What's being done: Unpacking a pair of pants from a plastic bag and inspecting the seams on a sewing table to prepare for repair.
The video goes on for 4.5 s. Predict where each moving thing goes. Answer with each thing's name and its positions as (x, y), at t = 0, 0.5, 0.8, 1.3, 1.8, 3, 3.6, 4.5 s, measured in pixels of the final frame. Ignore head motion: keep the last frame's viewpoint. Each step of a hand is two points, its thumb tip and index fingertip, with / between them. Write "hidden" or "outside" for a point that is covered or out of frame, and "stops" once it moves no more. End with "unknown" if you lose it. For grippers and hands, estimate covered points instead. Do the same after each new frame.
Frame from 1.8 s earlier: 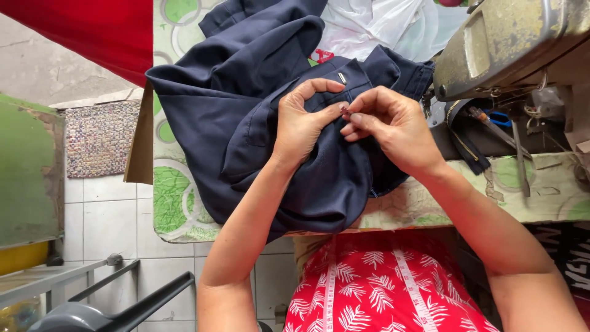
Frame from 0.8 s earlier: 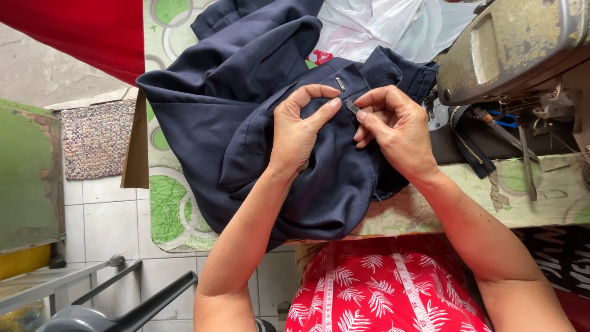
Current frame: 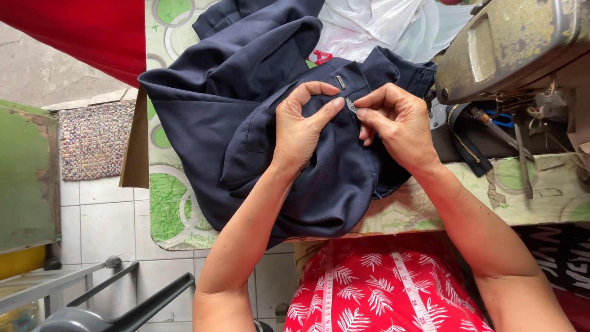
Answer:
small razor blade: (351, 106) (351, 109) (351, 109) (355, 113) (362, 115) (364, 126) (367, 135) (368, 154)
left hand: (344, 99)/(336, 90) (343, 100)/(334, 91) (342, 99)/(333, 90) (342, 95)/(337, 81) (361, 124)/(362, 107) (366, 139)/(360, 95) (367, 148)/(360, 92) (358, 141)/(355, 85)
right hand: (358, 112)/(358, 103) (358, 115)/(358, 107) (357, 114)/(355, 106) (362, 117)/(361, 107) (368, 119)/(367, 108) (370, 130)/(370, 120) (373, 141)/(374, 131) (373, 156)/(373, 152)

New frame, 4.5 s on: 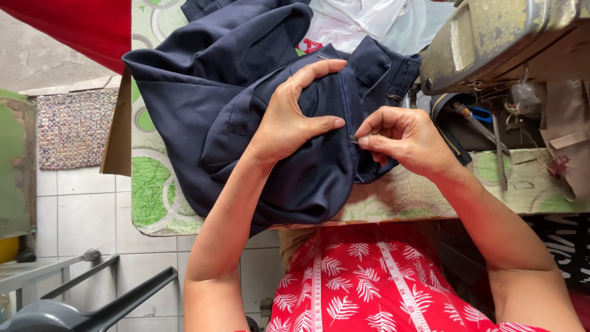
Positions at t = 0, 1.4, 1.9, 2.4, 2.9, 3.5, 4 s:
small razor blade: (354, 139) (353, 121) (352, 137) (331, 129) (327, 130) (328, 133) (329, 140)
left hand: (344, 124)/(343, 66) (335, 142)/(314, 120) (323, 129)/(317, 110) (323, 130)/(315, 117) (321, 126)/(313, 113) stops
right hand: (358, 142)/(359, 138) (361, 124)/(356, 118) (361, 134)/(358, 129) (340, 133)/(340, 125) (336, 135)/(336, 128) (336, 138)/(336, 130) (336, 144)/(334, 137)

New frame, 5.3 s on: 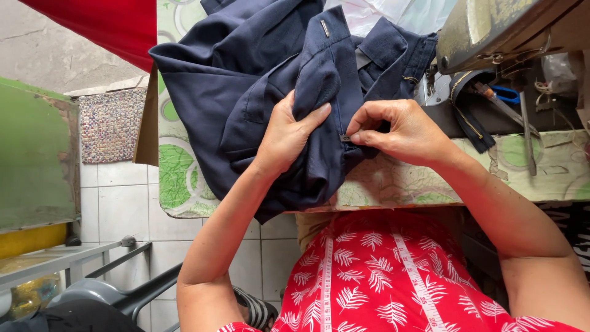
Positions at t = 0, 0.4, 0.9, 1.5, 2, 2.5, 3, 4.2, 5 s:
navy blue pants: (278, 94) (279, 97) (280, 96) (278, 96) (278, 96) (278, 91) (292, 93) (298, 63) (289, 82)
small razor blade: (346, 138) (347, 142) (343, 139) (345, 143) (348, 148) (351, 150) (365, 143) hidden hidden
left hand: (331, 104)/(324, 91) (340, 145)/(328, 115) (338, 125)/(336, 101) (336, 125)/(333, 102) (336, 124)/(333, 101) (336, 118)/(320, 93) (310, 31)/(296, 35) (320, 90)/(326, 85) (340, 123)/(332, 116)
right hand: (351, 141)/(348, 134) (351, 144)/(348, 138) (350, 142)/(348, 135) (352, 147)/(349, 139) (355, 150)/(350, 144) (357, 151)/(353, 146) (375, 143)/(371, 143) (352, 104)/(345, 100) (353, 99)/(357, 98)

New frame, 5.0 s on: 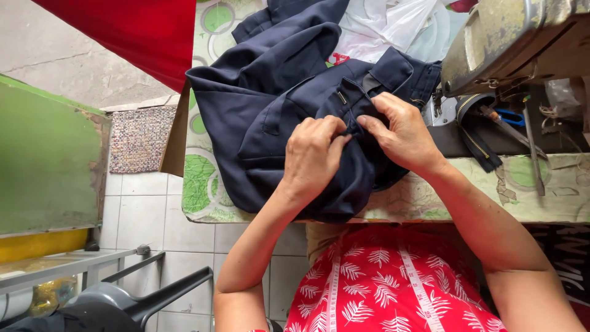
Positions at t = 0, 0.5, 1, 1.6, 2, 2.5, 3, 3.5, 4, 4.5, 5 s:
navy blue pants: (304, 101) (304, 100) (307, 93) (303, 107) (301, 113) stops
small razor blade: hidden hidden hidden (357, 149) (345, 150) (340, 154) (339, 153) (348, 148) (356, 145) (363, 142) (372, 138)
left hand: (349, 138)/(341, 132) (347, 126)/(339, 125) (351, 133)/(343, 131) (340, 143)/(334, 147) (332, 153)/(325, 158) (332, 154)/(326, 159) (332, 155)/(326, 159) (329, 154)/(323, 158) (332, 156)/(326, 155) (326, 155)/(323, 156) (335, 161)/(333, 163)
right hand: (362, 118)/(365, 117) (357, 131)/(371, 129) (366, 134)/(373, 114) (362, 157)/(361, 137) (350, 156)/(351, 146) (345, 159)/(346, 152) (344, 158)/(344, 155) (351, 154)/(352, 142) (342, 152)/(346, 149) (351, 144)/(355, 145) (377, 148)/(363, 146)

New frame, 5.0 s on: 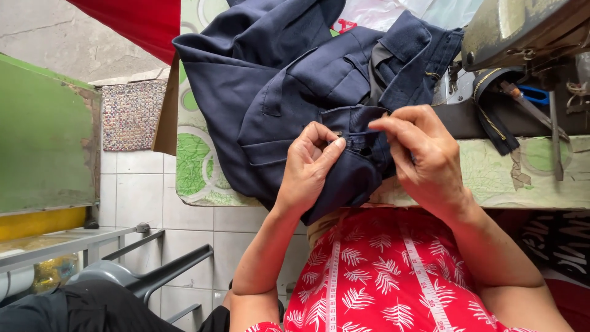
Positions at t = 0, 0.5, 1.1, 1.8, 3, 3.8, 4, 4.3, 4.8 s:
navy blue pants: (304, 92) (303, 94) (302, 95) (304, 92) (306, 95) (320, 105) (316, 113) (310, 109) (311, 107)
small razor blade: (384, 116) (364, 142) (357, 143) (355, 146) hidden hidden hidden hidden hidden
left hand: (341, 141)/(338, 144) (344, 144)/(340, 146) (342, 147)/(339, 147) (341, 144)/(338, 144) (359, 152)/(363, 148) (302, 104)/(314, 118) (285, 123)/(311, 114) (353, 159)/(301, 122) (311, 144)/(315, 147)
right hand: (390, 127)/(374, 125) (367, 148)/(369, 136) (360, 150)/(362, 143) (360, 154)/(360, 143) (388, 138)/(390, 105) (376, 185)/(365, 178) (372, 183)/(362, 176) (382, 177)/(361, 174) (470, 115)/(462, 123)

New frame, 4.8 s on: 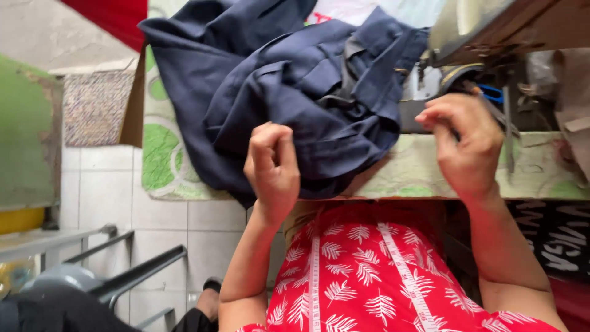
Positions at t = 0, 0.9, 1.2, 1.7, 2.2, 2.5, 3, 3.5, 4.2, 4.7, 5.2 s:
navy blue pants: (281, 97) (293, 78) (295, 74) (292, 78) (287, 76) (277, 80) (270, 85) stops
blue-handled thread snips: (490, 93) (490, 93) (508, 94) (544, 97) (469, 97) (489, 95) (323, 135) (316, 115) (312, 115) (313, 115) (321, 116)
left hand: (281, 134)/(285, 137) (318, 134)/(305, 100) (321, 133)/(301, 93) (318, 131)/(295, 88) (320, 129)/(296, 87) (310, 128)/(296, 88) (304, 130)/(290, 87) (302, 129)/(292, 96) (303, 136)/(295, 103) (308, 132)/(299, 100) (307, 132)/(300, 99)
right hand: (433, 110)/(425, 117) (489, 88)/(485, 81) (485, 94)/(497, 86) (563, 104)/(558, 107) (463, 106)/(455, 75) (495, 102)/(503, 88) (330, 145)/(325, 137) (326, 120)/(325, 117) (323, 118)/(322, 116) (320, 124)/(319, 121) (330, 124)/(327, 117)

